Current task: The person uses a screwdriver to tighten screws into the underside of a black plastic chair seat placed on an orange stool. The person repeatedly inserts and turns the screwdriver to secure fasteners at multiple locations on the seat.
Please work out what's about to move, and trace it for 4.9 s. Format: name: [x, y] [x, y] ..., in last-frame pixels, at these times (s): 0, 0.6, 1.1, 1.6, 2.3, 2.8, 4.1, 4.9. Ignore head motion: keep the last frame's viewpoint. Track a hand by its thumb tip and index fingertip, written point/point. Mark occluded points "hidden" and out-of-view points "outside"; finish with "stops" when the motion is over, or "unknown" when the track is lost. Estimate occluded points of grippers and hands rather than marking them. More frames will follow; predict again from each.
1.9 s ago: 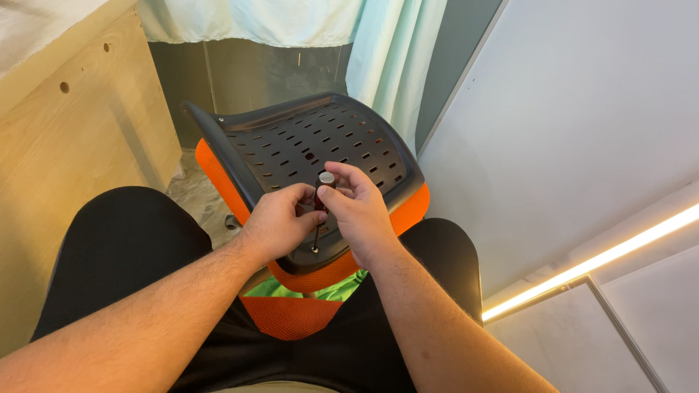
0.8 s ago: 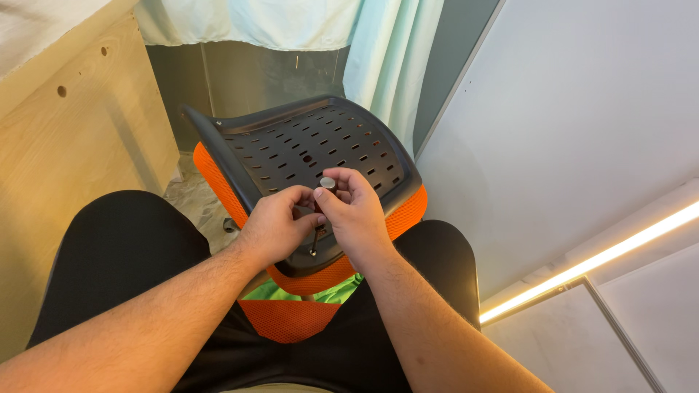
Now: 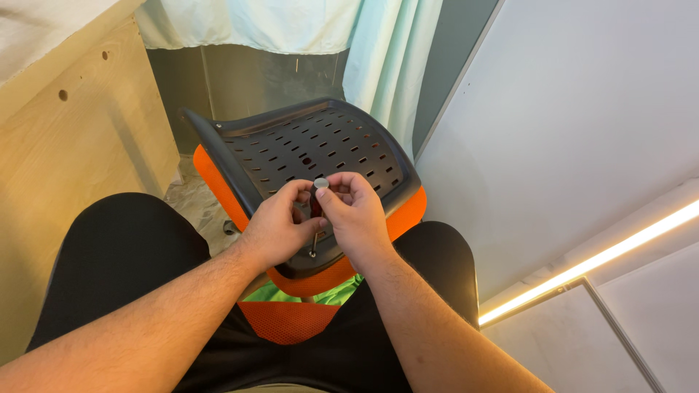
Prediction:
red and black screwdriver: [317, 210] [315, 210] [319, 217] [318, 214] [307, 205] [312, 209] [333, 206] [337, 206]
left hand: [321, 226]/[312, 192] [316, 226]/[311, 194] [320, 229]/[313, 210] [322, 228]/[318, 217] [310, 219]/[298, 216] [313, 223]/[307, 206] [278, 227]/[223, 176] [282, 234]/[227, 170]
right hand: [322, 190]/[324, 183] [320, 191]/[319, 176] [312, 205]/[312, 196] [310, 201]/[333, 194] [310, 253]/[311, 246] [313, 258]/[318, 253] [333, 200]/[344, 188] [341, 198]/[350, 187]

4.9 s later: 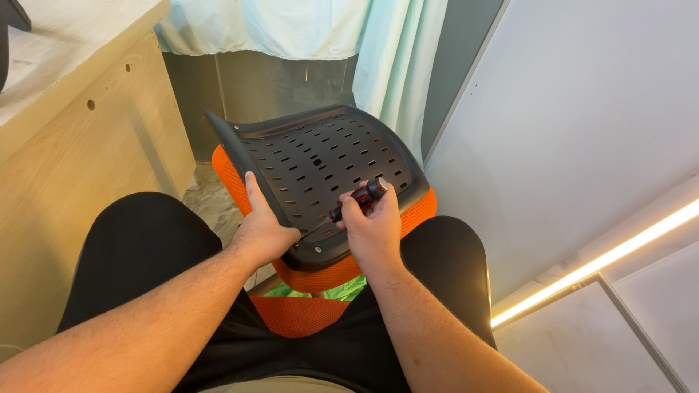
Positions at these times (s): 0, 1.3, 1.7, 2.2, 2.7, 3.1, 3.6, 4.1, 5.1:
red and black screwdriver: [346, 205] [348, 201] [331, 204] [326, 195] stops
left hand: [293, 234]/[240, 172] [291, 223]/[242, 179] [292, 230]/[240, 183] [285, 214]/[280, 187] [316, 222]/[312, 210] [314, 213]/[320, 199] [314, 213]/[318, 199] [317, 220]/[317, 206] [314, 209]/[322, 199]
right hand: [349, 197]/[359, 186] [346, 197]/[359, 180] [332, 203]/[339, 163] [328, 181]/[323, 148] [323, 173]/[327, 146] [324, 177]/[332, 141] [325, 181]/[333, 157] [319, 183]/[330, 155] [322, 179]/[337, 140]

